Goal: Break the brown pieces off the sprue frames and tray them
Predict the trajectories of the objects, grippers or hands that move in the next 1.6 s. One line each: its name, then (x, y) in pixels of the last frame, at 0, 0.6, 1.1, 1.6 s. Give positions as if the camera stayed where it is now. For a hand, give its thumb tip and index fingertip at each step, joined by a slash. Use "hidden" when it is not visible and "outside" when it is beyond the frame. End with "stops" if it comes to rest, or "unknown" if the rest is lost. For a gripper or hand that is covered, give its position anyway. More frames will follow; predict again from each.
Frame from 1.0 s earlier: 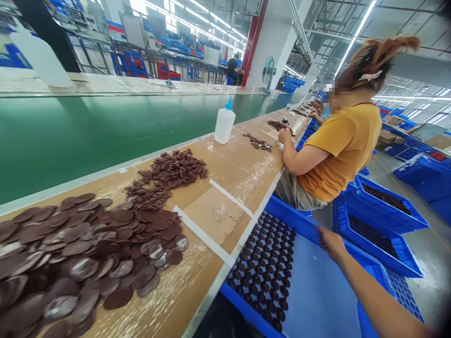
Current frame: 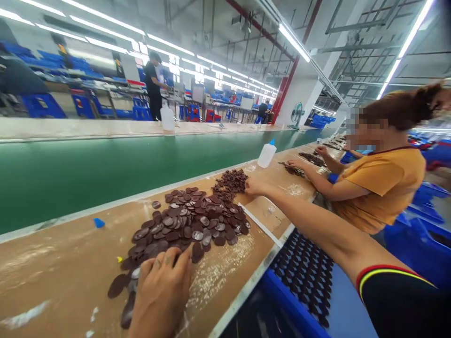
left hand: (185, 263)/(190, 252) (189, 256)/(187, 253) (179, 254)/(188, 248) (179, 250)/(186, 237)

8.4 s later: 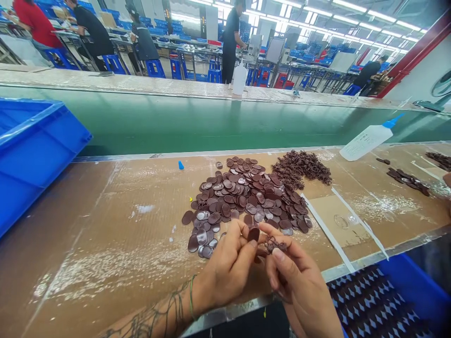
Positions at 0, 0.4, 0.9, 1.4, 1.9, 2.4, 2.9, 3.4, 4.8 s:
small brown molded plastic piece: (273, 246) (262, 245) (255, 244) (255, 243) (256, 250) (260, 249) (261, 252) (261, 248) (260, 247)
handful of brown oval discs: (253, 235) (245, 235) (239, 246) hidden hidden hidden hidden hidden hidden
left hand: (255, 237)/(253, 242) (254, 235)/(248, 242) (252, 238)/(245, 243) (253, 246)/(248, 243) (255, 250)/(252, 252) (259, 254)/(255, 256) (257, 253)/(254, 255) (254, 251)/(255, 252) (252, 251)/(254, 253)
right hand: (272, 246)/(265, 231) (262, 249)/(258, 248) (254, 249)/(252, 246) (254, 248)/(250, 240) (256, 254)/(250, 242) (258, 256)/(251, 244) (258, 253)/(250, 243) stops

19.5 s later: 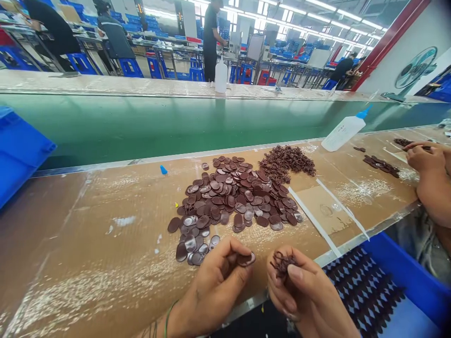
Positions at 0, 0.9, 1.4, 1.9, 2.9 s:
small brown molded plastic piece: (283, 264) (272, 266) (259, 258) (249, 256) (245, 252)
handful of brown oval discs: (243, 259) (245, 250) (245, 248) (233, 251) (222, 266)
left hand: (254, 266)/(249, 264) (250, 253)/(247, 235) (247, 258)/(248, 257) (243, 253)/(242, 261) (239, 254)/(246, 247)
right hand: (289, 266)/(280, 277) (274, 269)/(263, 272) (263, 264)/(257, 260) (252, 264)/(246, 255) (249, 258)/(243, 258)

